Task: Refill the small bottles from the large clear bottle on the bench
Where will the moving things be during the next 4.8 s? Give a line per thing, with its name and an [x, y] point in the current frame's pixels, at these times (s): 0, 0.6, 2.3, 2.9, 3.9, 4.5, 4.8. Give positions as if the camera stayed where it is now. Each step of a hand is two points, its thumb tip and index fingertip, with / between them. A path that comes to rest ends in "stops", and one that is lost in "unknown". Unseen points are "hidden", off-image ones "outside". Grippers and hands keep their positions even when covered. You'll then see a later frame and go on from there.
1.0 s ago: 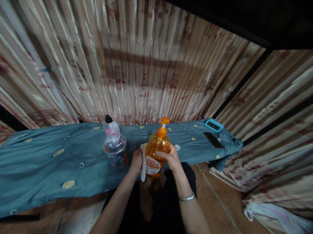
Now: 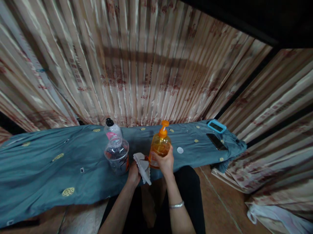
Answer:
orange pump bottle: [160, 147] [161, 142] hidden [169, 125] stops
white tissue: [143, 168] [143, 165] [140, 162] [143, 161] [145, 164] [136, 162] [136, 162]
left hand: [141, 159]/[143, 159] [142, 159]/[144, 160] [140, 157]/[144, 158] [148, 161]/[153, 159] [130, 178]/[130, 173] [125, 183]/[126, 179] [109, 181]/[109, 177]
right hand: [156, 149]/[165, 142] [150, 152]/[173, 143] unknown

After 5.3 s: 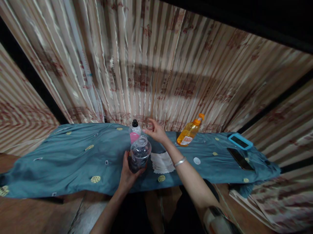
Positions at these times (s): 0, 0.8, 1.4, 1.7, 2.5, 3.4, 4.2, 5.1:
small clear bottle with pink label: [135, 134] [166, 141] [171, 154] stops
black bottle cap: [135, 123] [177, 130] [176, 145] [176, 145] [174, 144] [174, 144] [174, 144] [187, 159]
left hand: [144, 167]/[127, 151] [141, 180]/[130, 167] [177, 161]/[163, 142] [175, 159]/[165, 143] stops
right hand: [145, 126]/[146, 121] [172, 133]/[172, 130] [171, 147]/[172, 143] [171, 146]/[171, 144] [173, 146]/[173, 141] [170, 145]/[174, 140] [169, 146]/[171, 137] [185, 156]/[186, 155]

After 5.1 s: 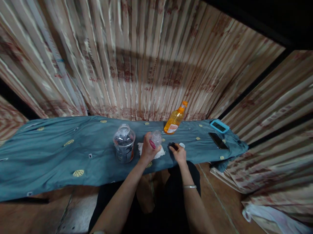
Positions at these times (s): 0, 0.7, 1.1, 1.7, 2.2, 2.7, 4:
large clear bottle with orange and silver label: [124, 144] [124, 144] [124, 144] [124, 144] [124, 142] [139, 170] [178, 172]
left hand: [159, 146]/[150, 133] [162, 148]/[146, 129] [162, 149]/[143, 131] [126, 173]/[115, 162] [132, 151]/[121, 141] [149, 187]/[141, 168] [161, 151]/[152, 136]
right hand: [170, 144]/[172, 142] [153, 154]/[158, 141] [151, 151]/[153, 145] [152, 151]/[154, 146] [160, 164]/[164, 155] [165, 178]/[154, 175] [192, 188]/[184, 181]

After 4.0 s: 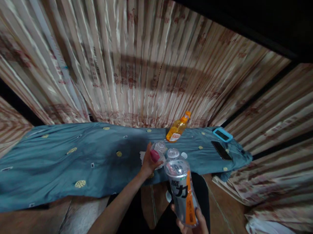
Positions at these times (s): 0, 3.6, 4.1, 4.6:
large clear bottle with orange and silver label: [182, 189] hidden hidden [195, 182]

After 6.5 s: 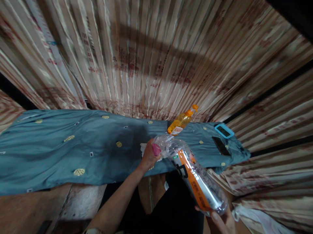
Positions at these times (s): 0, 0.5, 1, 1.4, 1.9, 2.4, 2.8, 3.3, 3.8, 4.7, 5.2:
right hand: [213, 205]/[213, 187] [212, 206]/[214, 186] [211, 206]/[216, 186] [212, 205]/[217, 186] [212, 205]/[217, 185] [213, 207]/[218, 187] [216, 212]/[214, 189] [215, 210]/[214, 189] [215, 210]/[214, 189] [215, 210]/[220, 189] [214, 212]/[216, 189]

